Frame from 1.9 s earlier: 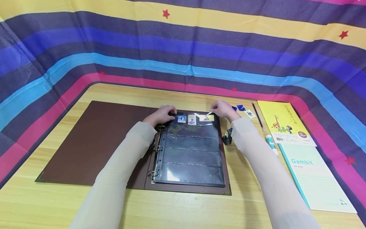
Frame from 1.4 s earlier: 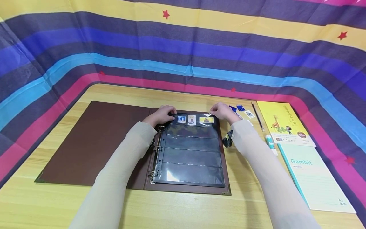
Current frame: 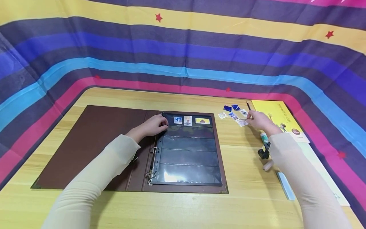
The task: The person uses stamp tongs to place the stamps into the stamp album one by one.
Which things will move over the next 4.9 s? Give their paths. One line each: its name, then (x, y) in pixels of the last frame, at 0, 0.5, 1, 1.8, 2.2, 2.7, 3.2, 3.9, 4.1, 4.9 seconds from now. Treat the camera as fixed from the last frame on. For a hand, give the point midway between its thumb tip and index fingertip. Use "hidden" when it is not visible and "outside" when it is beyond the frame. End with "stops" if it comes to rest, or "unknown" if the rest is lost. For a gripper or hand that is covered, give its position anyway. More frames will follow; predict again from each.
metal stamp tongs: (244, 119) (247, 127) (247, 126) (224, 117) (196, 115) (185, 118) (183, 123) (184, 119) (204, 111) (239, 118)
pale pinkish-white stamp: (242, 123) (239, 127) (239, 128) (215, 123) (187, 120) (177, 124) (174, 129) stops
right hand: (249, 120) (249, 127) (252, 127) (227, 118) (198, 115) (186, 118) (184, 123) (187, 119) (205, 112) (243, 120)

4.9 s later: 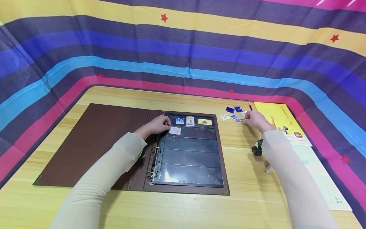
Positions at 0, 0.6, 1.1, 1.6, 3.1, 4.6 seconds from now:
metal stamp tongs: (242, 120) (240, 122) (239, 121) (240, 121) (196, 123) (196, 125)
blue and white patterned stamp: (236, 118) (235, 126) (235, 127) (234, 126) (189, 129) (190, 131)
right hand: (245, 121) (244, 124) (243, 121) (245, 120) (198, 123) (199, 124)

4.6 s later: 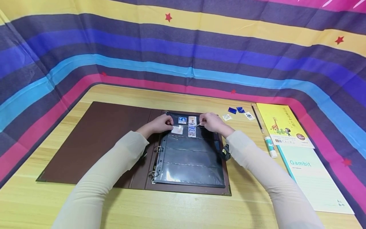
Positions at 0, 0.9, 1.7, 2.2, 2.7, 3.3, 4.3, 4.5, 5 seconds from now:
metal stamp tongs: (198, 125) (234, 117) (240, 122) (241, 128) (235, 125) (238, 126) (211, 117) (210, 121) (211, 125)
white stamp with faint plant drawing: (227, 117) (228, 118) (232, 127) (233, 130) (232, 132) (232, 133) (203, 123) (203, 128) (204, 132)
right hand: (201, 124) (237, 117) (243, 123) (245, 129) (238, 126) (241, 125) (214, 118) (214, 122) (214, 125)

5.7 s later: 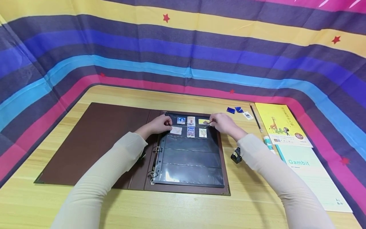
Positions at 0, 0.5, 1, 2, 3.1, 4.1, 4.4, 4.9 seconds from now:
metal stamp tongs: (209, 125) (223, 117) (239, 112) (236, 125) (234, 119) (191, 125) (186, 126) (185, 134)
plain dark blue stamp: (231, 110) (231, 110) (231, 110) (228, 123) (229, 125) (182, 130) (179, 131) (177, 140)
left hand: (170, 127) (170, 131) (167, 138) stops
right hand: (210, 123) (225, 117) (243, 111) (239, 125) (239, 117) (195, 124) (190, 127) (188, 134)

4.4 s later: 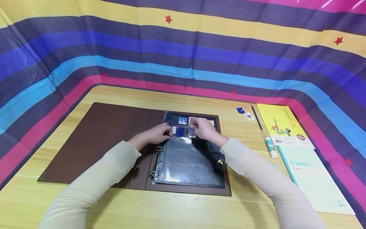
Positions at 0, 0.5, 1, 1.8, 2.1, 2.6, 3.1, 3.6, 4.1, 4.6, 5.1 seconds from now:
metal stamp tongs: (187, 127) (187, 134) (185, 137) (231, 112) (252, 115) (252, 120) (247, 120) (248, 122) (246, 123) (229, 117) (201, 124)
plain dark blue stamp: (180, 132) (179, 141) (177, 143) stops
white stamp with dark picture: (249, 116) (249, 116) (249, 116) (249, 116) (249, 116) (248, 118) (242, 124) (241, 124) (238, 127) (220, 122) (192, 130)
right hand: (191, 127) (189, 134) (186, 136) (233, 112) (256, 116) (255, 122) (249, 122) (254, 123) (251, 123) (234, 118) (206, 124)

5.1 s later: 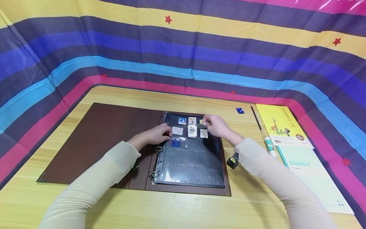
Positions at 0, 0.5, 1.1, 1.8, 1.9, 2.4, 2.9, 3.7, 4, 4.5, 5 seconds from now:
metal stamp tongs: (201, 124) (196, 129) (198, 138) (211, 125) (222, 119) (246, 113) (241, 116) (240, 126) (242, 123) (238, 123) (237, 123)
white stamp with dark picture: (192, 130) (188, 136) (191, 144) stops
dark blue stamp with white marks: (240, 111) (240, 111) (240, 111) (240, 111) (240, 111) (240, 111) (237, 112) (231, 123) (232, 122) (229, 126) (229, 127)
right hand: (205, 124) (198, 130) (201, 137) (216, 125) (225, 119) (251, 116) (247, 118) (245, 126) (247, 125) (242, 124) (243, 124)

